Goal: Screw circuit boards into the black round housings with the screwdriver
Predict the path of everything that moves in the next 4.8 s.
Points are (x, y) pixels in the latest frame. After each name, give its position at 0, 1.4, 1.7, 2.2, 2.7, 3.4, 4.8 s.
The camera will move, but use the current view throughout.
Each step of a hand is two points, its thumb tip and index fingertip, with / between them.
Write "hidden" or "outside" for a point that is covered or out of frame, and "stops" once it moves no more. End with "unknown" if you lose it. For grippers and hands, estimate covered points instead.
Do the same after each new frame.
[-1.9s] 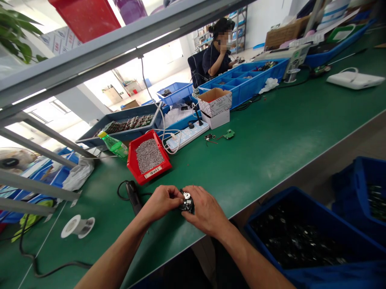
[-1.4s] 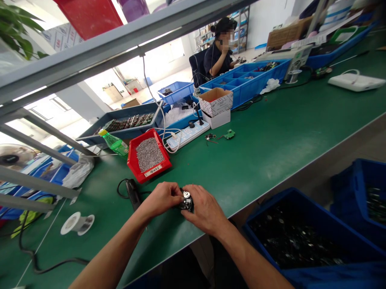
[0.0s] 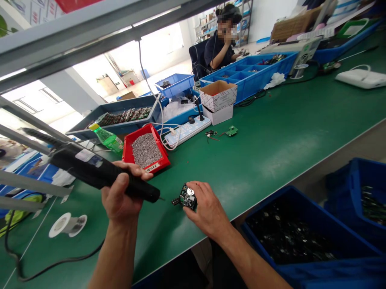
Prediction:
black electric screwdriver: (104, 173) (139, 178) (135, 176) (135, 177) (137, 179) (138, 176) (148, 174)
left hand: (128, 175)/(128, 168) (138, 198)/(164, 177) (130, 194)/(160, 175) (129, 194)/(160, 176) (131, 206)/(165, 178) (127, 199)/(166, 175) (145, 197)/(173, 174)

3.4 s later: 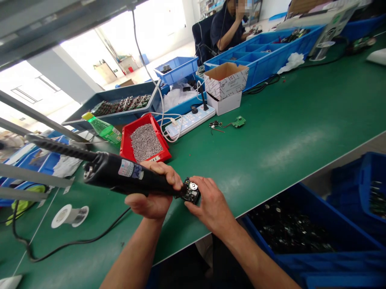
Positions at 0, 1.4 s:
black electric screwdriver: (129, 177) (141, 174)
left hand: (115, 205)/(165, 173) (137, 203)/(174, 172)

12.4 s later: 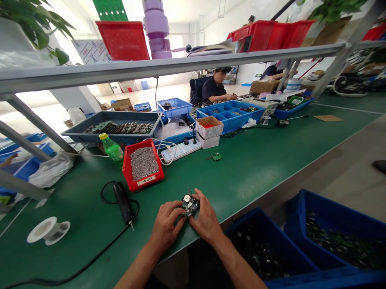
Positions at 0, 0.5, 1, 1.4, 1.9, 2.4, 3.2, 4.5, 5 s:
black round housing: (191, 206) (191, 207) (191, 206) (190, 205) (190, 204) (185, 213) (179, 211) hidden hidden
small green circuit board: (188, 206) (190, 206) (191, 205) (191, 204) (190, 203) (184, 210) (178, 210) hidden hidden
left hand: (183, 216)/(186, 213) (187, 214)/(188, 212) (188, 211)/(190, 209) (189, 210)/(191, 209) (187, 210)/(189, 206) (178, 223)/(182, 216) (150, 164)/(149, 163) (154, 159)/(153, 160) (152, 159)/(154, 161)
right hand: (194, 215)/(196, 190) (193, 215)/(196, 190) (195, 214)/(196, 190) (195, 214)/(196, 190) (192, 212)/(195, 191) (187, 220)/(181, 210) (181, 218)/(175, 207) unknown

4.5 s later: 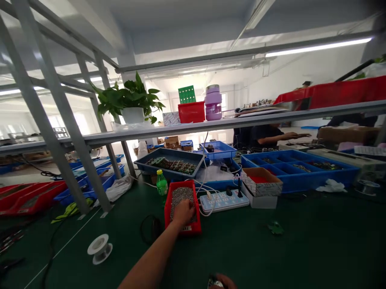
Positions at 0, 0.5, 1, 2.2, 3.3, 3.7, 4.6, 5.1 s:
left hand: (194, 206)/(193, 206) (192, 206)/(193, 208) (194, 214)/(195, 217) outside (191, 212)/(192, 213) (195, 214)/(194, 217) outside (202, 227)/(199, 226)

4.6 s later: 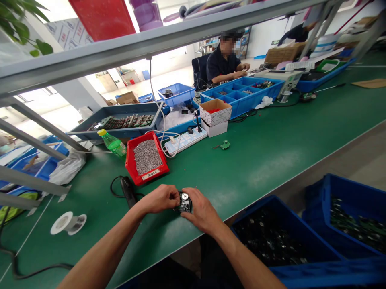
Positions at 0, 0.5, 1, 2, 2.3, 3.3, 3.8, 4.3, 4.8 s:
left hand: (177, 203)/(178, 205) (164, 166)/(162, 167) (154, 156)/(154, 158) (182, 203)/(181, 204) (182, 204)/(180, 202) (154, 158)/(153, 160) (151, 159)/(152, 160) (164, 177)/(162, 178) (179, 200)/(180, 200)

